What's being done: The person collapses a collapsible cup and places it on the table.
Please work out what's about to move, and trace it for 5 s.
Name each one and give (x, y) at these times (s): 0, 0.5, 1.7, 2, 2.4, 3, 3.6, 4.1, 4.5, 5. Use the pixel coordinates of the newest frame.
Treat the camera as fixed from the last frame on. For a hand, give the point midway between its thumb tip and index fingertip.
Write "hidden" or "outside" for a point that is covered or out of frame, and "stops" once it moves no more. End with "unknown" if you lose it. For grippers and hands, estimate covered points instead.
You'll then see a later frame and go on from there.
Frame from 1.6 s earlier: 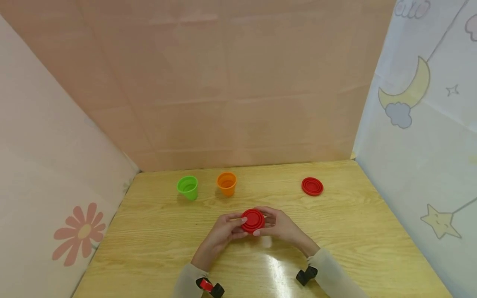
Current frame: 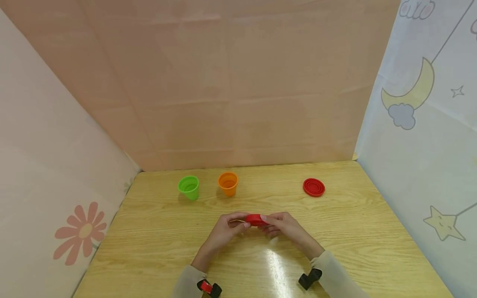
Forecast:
red collapsible cup: (256, 220) (258, 220) (258, 221) (258, 220) (260, 217) (267, 199) (270, 191) stops
left hand: (254, 224) (255, 221) (253, 220) (253, 219) (255, 216) (263, 198) (266, 190) stops
right hand: (264, 224) (266, 222) (270, 220) (270, 220) (272, 217) (279, 200) (282, 190) stops

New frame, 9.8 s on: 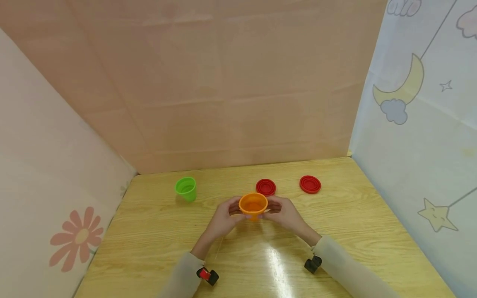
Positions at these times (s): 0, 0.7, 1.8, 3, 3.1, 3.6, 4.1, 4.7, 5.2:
orange collapsible cup: (253, 206) (256, 213) (255, 218) (251, 208) (251, 209) (253, 210) stops

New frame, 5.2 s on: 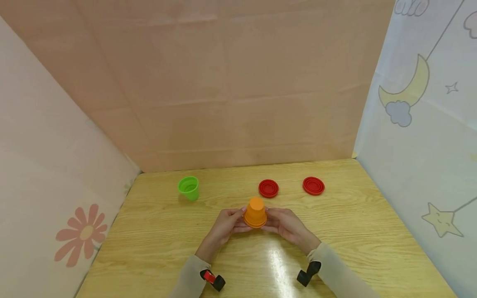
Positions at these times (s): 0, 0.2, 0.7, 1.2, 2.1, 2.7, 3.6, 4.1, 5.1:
orange collapsible cup: (256, 213) (255, 214) (256, 215) (258, 218) (257, 223) (254, 218) (254, 216) (257, 215) (257, 213)

